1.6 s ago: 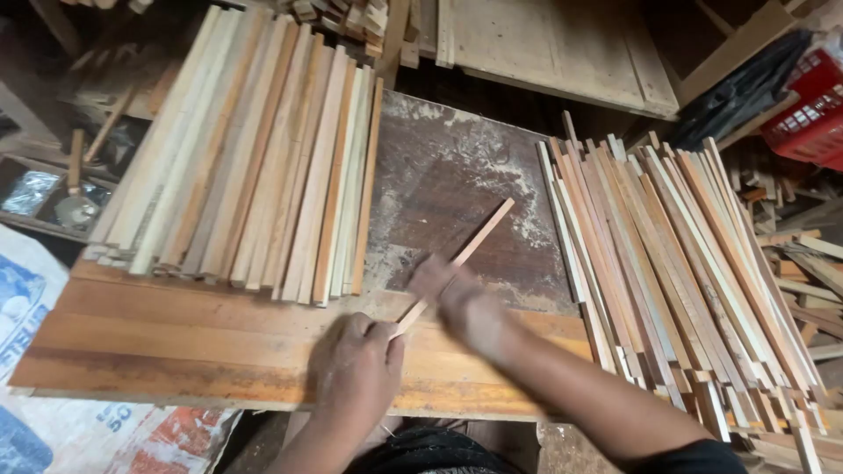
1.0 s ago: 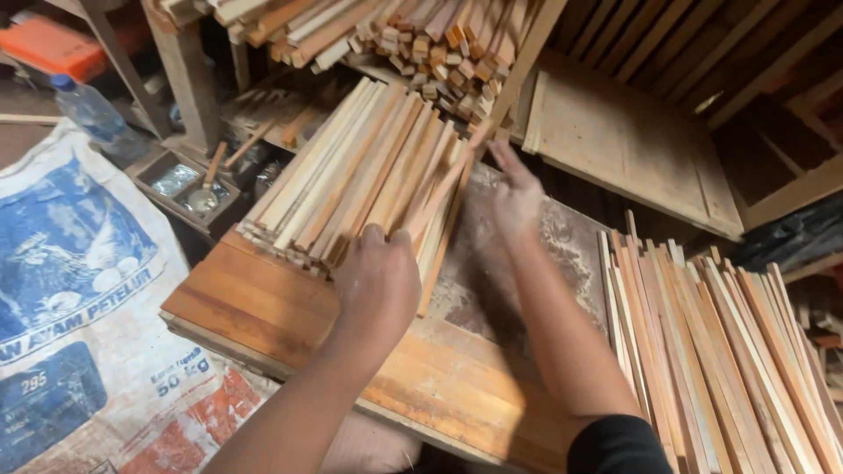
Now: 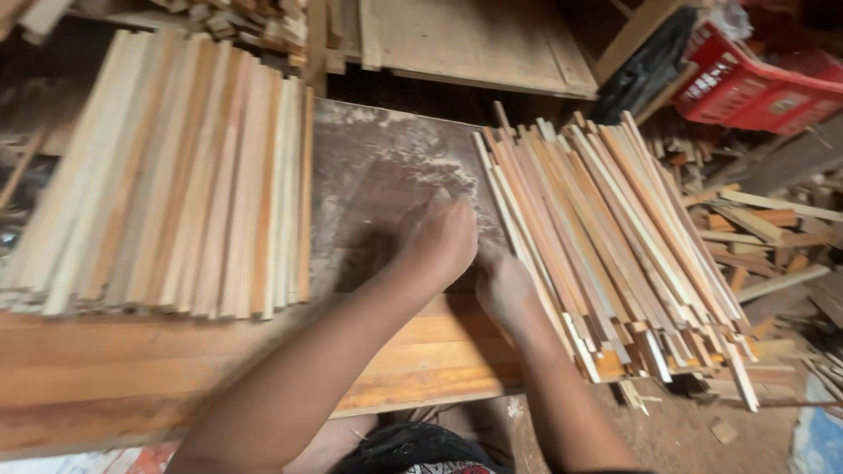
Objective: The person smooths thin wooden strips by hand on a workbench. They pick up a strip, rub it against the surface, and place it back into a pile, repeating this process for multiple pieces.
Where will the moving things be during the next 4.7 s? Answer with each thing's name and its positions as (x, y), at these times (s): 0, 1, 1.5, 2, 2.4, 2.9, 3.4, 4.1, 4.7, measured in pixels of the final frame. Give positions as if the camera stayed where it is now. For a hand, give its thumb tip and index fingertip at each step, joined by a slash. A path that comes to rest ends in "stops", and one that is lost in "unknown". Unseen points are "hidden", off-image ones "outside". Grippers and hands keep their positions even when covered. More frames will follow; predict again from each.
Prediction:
thin reddish wooden strip: hidden (418, 262) (373, 281) (377, 277) (366, 269) (362, 277) (353, 265) (351, 270) (365, 265)
small sanding block: (487, 253) (503, 284) (381, 238) (386, 221) (358, 290) (386, 206) (377, 200) (359, 225) (396, 182)
left hand: (464, 224)/(456, 226) (421, 272)/(425, 289) (373, 328)/(377, 336) (377, 327)/(384, 330) (355, 340)/(375, 345) (333, 356)/(338, 338) (333, 339)/(348, 349) (341, 329)/(345, 339) (337, 323)/(350, 296)
right hand: (481, 261)/(454, 241) (511, 301)/(494, 273) (395, 256)/(373, 252) (393, 222)/(374, 215) (368, 292)/(379, 290) (387, 250)/(374, 223) (393, 220)/(378, 189) (369, 227)/(354, 231) (431, 198)/(387, 175)

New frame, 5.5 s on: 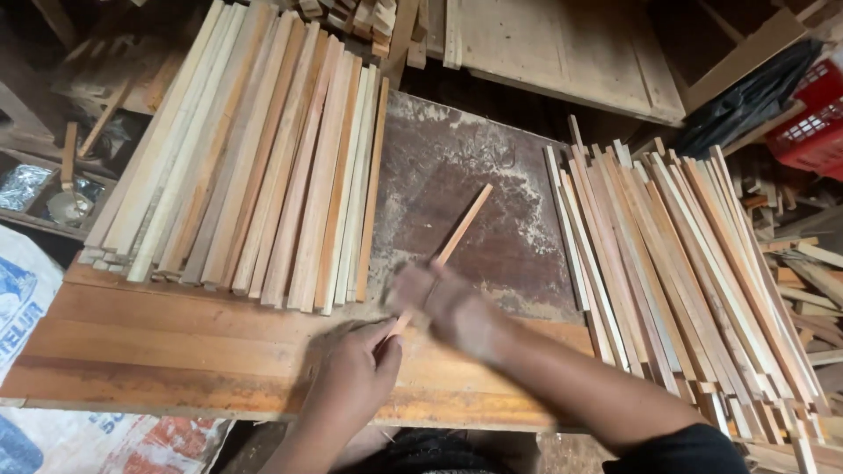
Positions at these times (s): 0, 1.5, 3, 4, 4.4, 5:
thin reddish wooden strip: (433, 271) (446, 276) (442, 279) (463, 272) (488, 223) (544, 133)
small sanding block: (411, 290) (410, 322) (405, 325) (552, 201) (466, 248) (521, 210)
left hand: (397, 343)/(402, 334) (397, 349)/(393, 367) (390, 352)/(384, 347) (412, 354)/(407, 346) (489, 342)/(481, 313) (415, 296)/(446, 291)
right hand: (418, 316)/(402, 275) (428, 314)/(406, 307) (422, 335)/(398, 304) (547, 230)/(544, 184) (467, 253)/(463, 249) (506, 218)/(507, 197)

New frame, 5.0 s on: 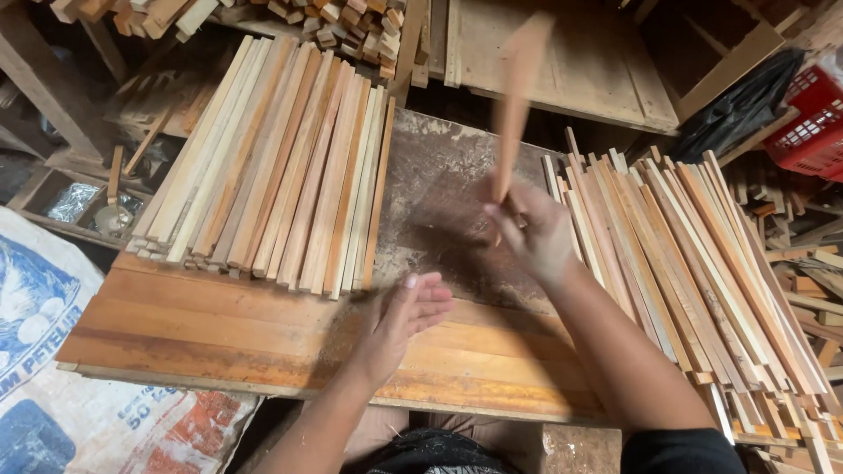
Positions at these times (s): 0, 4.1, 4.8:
thin reddish wooden strip: (514, 132) (432, 279) (435, 278)
small sanding block: (498, 200) (446, 242) (431, 267)
left hand: (405, 277)/(436, 279) (393, 336)/(385, 330) (394, 342)/(383, 331)
right hand: (485, 208)/(485, 189) (441, 257)/(440, 259) (427, 265)/(452, 254)

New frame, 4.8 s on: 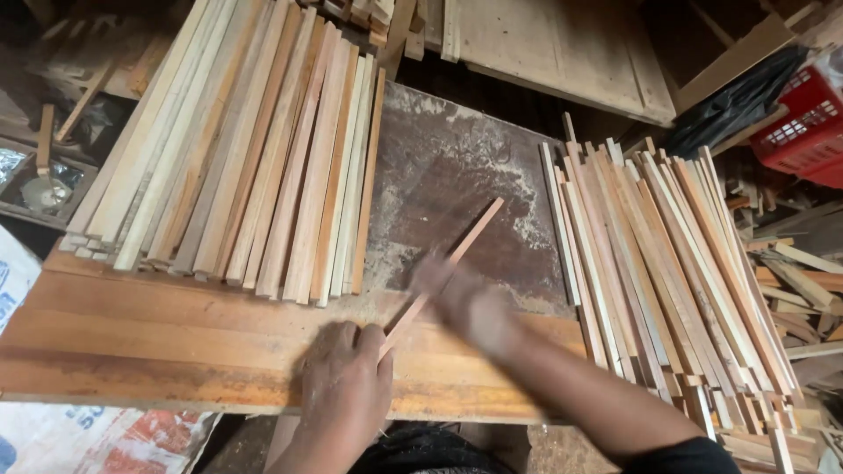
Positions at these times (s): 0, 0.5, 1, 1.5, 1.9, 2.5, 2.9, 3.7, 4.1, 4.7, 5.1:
thin reddish wooden strip: (435, 283) (435, 278) (438, 277) (419, 235) (272, 168) (264, 156) hidden hidden hidden hidden hidden
small sanding block: (433, 274) (417, 295) (401, 310) (537, 149) (313, 72) (279, 76) (453, 170) (555, 350) stops
left hand: (388, 354)/(376, 341) (388, 347)/(389, 317) (384, 347)/(386, 327) (357, 354)/(352, 334) (252, 251)/(242, 260) (262, 256)/(222, 202) (427, 362)/(417, 289) (619, 315)/(587, 312) (669, 371)/(680, 296) (647, 359)/(700, 328) (664, 309)/(645, 300)
right hand: (429, 272)/(458, 261) (415, 325)/(397, 290) (394, 336)/(383, 316) (541, 172)/(545, 127) (339, 113)/(298, 58) (312, 88)/(270, 61) (457, 190)/(439, 149) (567, 358)/(551, 326) (549, 366)/(552, 373) (549, 363)/(549, 374) (571, 371)/(552, 337)

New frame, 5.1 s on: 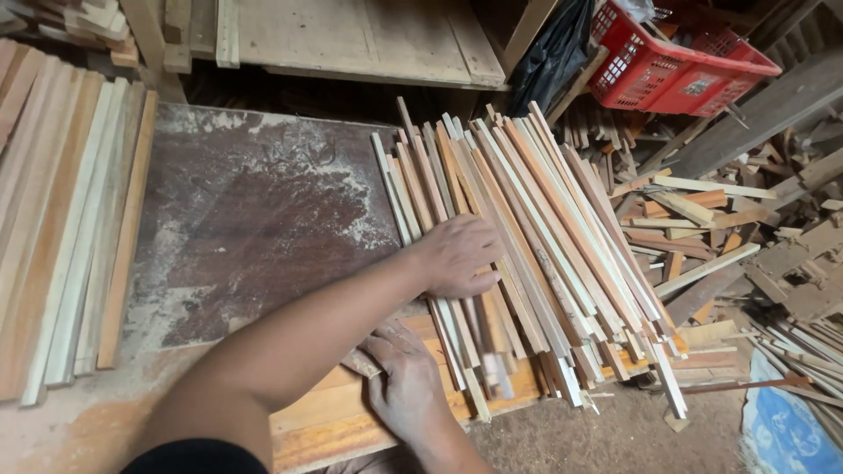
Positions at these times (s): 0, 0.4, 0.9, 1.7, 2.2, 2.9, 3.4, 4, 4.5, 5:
thin golden wooden strip: (469, 244) (434, 245) (452, 233) (264, 170) (248, 316) (220, 293) (240, 285) (209, 289) (208, 303) (204, 305)
small sanding block: (365, 361) (358, 350) (362, 343) (353, 325) (339, 325) (213, 359) (210, 349) (205, 281) (208, 261) (211, 260)
left hand: (498, 273)/(483, 268) (411, 264)/(455, 266) (450, 240)/(468, 243) (314, 266)/(307, 262) (240, 371)/(266, 362) (208, 402)/(219, 407) (213, 395)/(240, 366) (171, 391)/(183, 353) (163, 389)/(186, 358) (159, 396)/(183, 362)
right hand: (384, 374)/(354, 342) (377, 368)/(352, 336) (379, 363)/(354, 331) (351, 329)/(335, 314) (358, 341)/(319, 298) (221, 377)/(216, 333) (236, 327)/(206, 306) (231, 298)/(190, 314) (241, 287)/(206, 287) (234, 281)/(201, 279)

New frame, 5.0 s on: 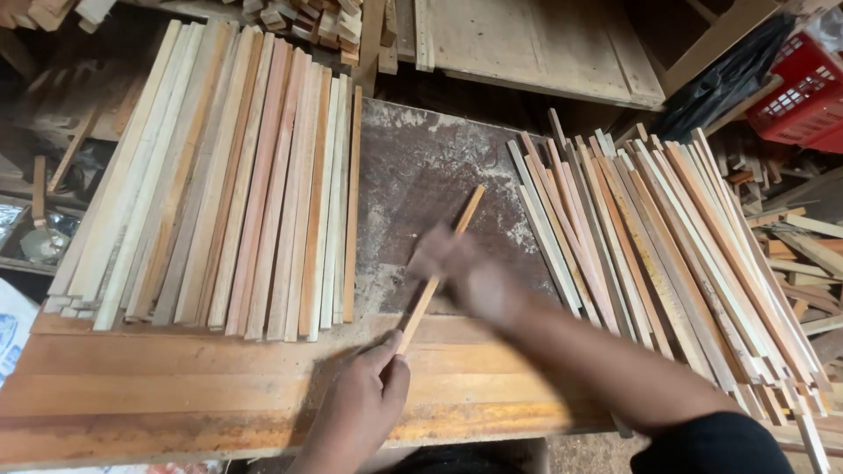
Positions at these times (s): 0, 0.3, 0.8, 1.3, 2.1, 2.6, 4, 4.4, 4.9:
thin golden wooden strip: (429, 290) (417, 293) (415, 299) (411, 285) (417, 295) (419, 295) (467, 292) (485, 260) (431, 341)
small sanding block: (433, 252) (414, 275) (412, 280) (417, 251) (457, 217) (468, 215) (493, 224) (497, 233) (465, 292)
left hand: (402, 360)/(404, 334) (386, 364)/(393, 333) (384, 364)/(378, 343) (381, 360)/(374, 337) (387, 360)/(376, 343) (380, 357)/(375, 338) (458, 337)/(454, 323) (444, 312)/(466, 314) (404, 381)/(419, 367)
right hand: (457, 273)/(418, 266) (431, 300)/(395, 286) (434, 301)/(400, 301) (431, 270)/(415, 277) (477, 222)/(443, 213) (485, 230)/(460, 210) (486, 230)/(493, 203) (479, 268)/(483, 209) (450, 323)/(434, 293)

